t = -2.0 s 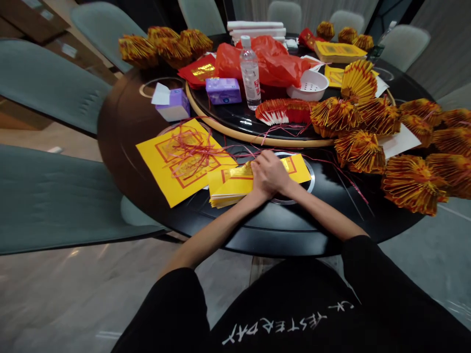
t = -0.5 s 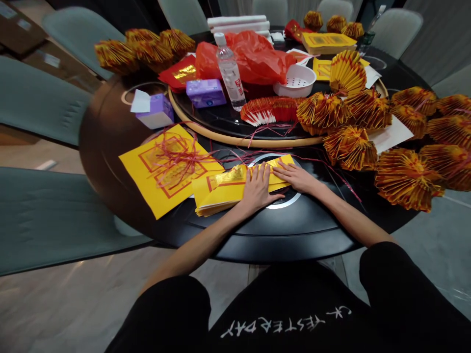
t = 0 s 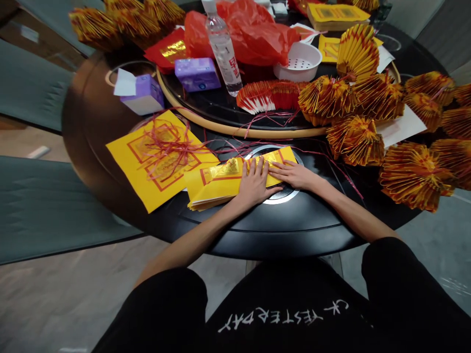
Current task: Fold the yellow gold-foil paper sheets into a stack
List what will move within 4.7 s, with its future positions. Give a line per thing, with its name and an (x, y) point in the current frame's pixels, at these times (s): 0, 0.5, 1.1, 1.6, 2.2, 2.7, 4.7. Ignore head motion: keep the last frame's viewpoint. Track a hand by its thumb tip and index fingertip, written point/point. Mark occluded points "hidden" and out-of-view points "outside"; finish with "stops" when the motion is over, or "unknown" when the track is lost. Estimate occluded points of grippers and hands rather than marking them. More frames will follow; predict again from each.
left hand: (281, 185)/(267, 161) (282, 186)/(266, 162) (270, 178)/(267, 163) stops
right hand: (282, 180)/(267, 175) (284, 180)/(268, 179) (281, 186)/(267, 177) (286, 189)/(278, 175) (300, 188)/(294, 176) (279, 170)/(288, 169) (257, 165)/(253, 159)

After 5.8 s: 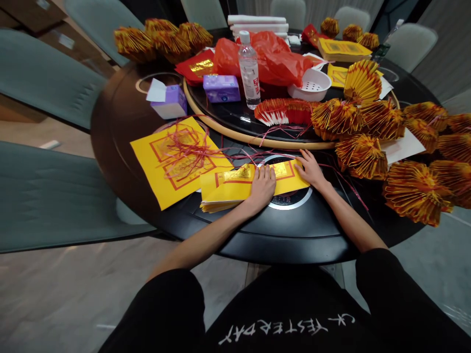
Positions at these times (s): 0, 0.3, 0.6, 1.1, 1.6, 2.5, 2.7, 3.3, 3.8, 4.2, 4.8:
left hand: (271, 179)/(272, 168) (270, 180)/(271, 167) (270, 179)/(271, 167) (269, 180)/(271, 167) (270, 180)/(270, 167) (272, 180)/(272, 168) (278, 179)/(276, 167) stops
right hand: (296, 165)/(294, 159) (296, 166)/(292, 160) (295, 166)/(291, 160) (293, 166)/(289, 159) (295, 168)/(288, 162) (295, 188)/(279, 184) (296, 187)/(278, 184) (297, 188)/(279, 184) (298, 188)/(278, 184) (294, 196)/(282, 182) (311, 199)/(301, 186)

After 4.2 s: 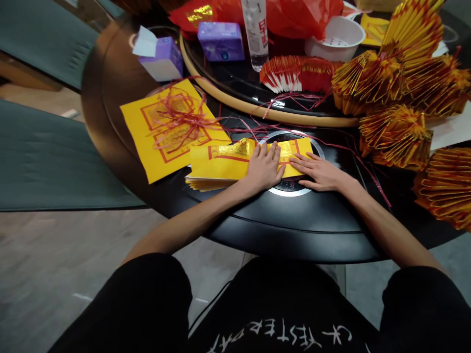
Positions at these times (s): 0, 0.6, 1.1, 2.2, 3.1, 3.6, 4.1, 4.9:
left hand: (283, 166)/(278, 148) (282, 165)/(278, 146) (280, 166)/(277, 146) (293, 178)/(291, 174) (308, 197)/(311, 186) (309, 197)/(311, 183) (304, 196)/(311, 178) unknown
right hand: (298, 182)/(285, 165) (317, 187)/(307, 170) (278, 164)/(277, 147) (286, 156)/(298, 155) (235, 155)/(230, 154) (246, 147)/(238, 153) (205, 159)/(203, 158) (199, 128)/(182, 129)

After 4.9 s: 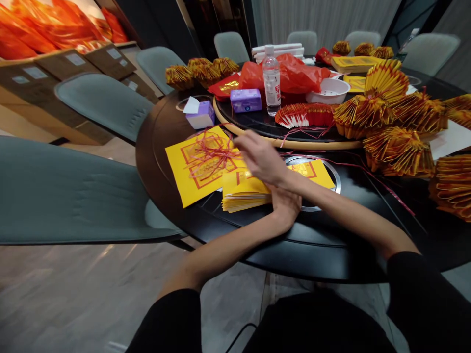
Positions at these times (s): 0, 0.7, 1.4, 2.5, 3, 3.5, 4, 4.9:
right hand: (242, 152)/(229, 154) (274, 186)/(265, 176) (264, 198)/(258, 179) (272, 192)/(267, 175) (268, 206)/(259, 192) (267, 207)/(259, 193) (290, 182)/(284, 178) (314, 179)/(302, 175)

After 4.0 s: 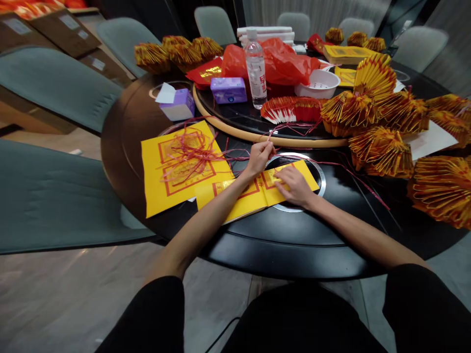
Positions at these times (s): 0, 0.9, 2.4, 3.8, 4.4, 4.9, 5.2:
left hand: (276, 141)/(274, 156) (282, 155)/(274, 166) (282, 159)/(280, 167) (282, 167)/(279, 166) (291, 173)/(284, 177) (294, 190)/(286, 188) (298, 197)/(294, 191)
right hand: (275, 183)/(269, 178) (300, 178)/(288, 175) (302, 179)/(295, 183) (300, 191)/(292, 192) (305, 178)/(293, 175) (304, 178)/(292, 172) (302, 182)/(289, 176)

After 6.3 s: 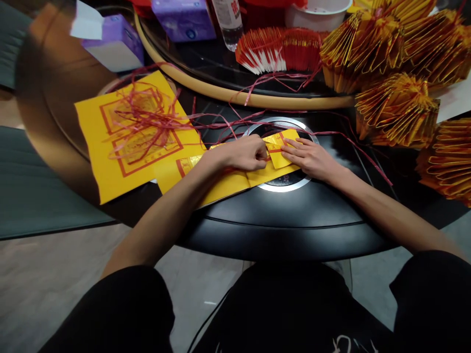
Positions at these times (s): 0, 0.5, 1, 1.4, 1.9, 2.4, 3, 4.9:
left hand: (261, 166)/(253, 170) (254, 167)/(247, 172) (255, 167)/(250, 172) (262, 163)/(254, 169) (277, 171)/(265, 160) (278, 173)/(268, 157) (278, 173)/(266, 158) (309, 195)/(315, 180)
right hand: (292, 160)/(276, 157) (291, 168)/(275, 169) (289, 172)/(273, 173) (289, 173)/(272, 173) (289, 180)/(270, 171) (300, 185)/(283, 171) (302, 185)/(289, 168) unknown

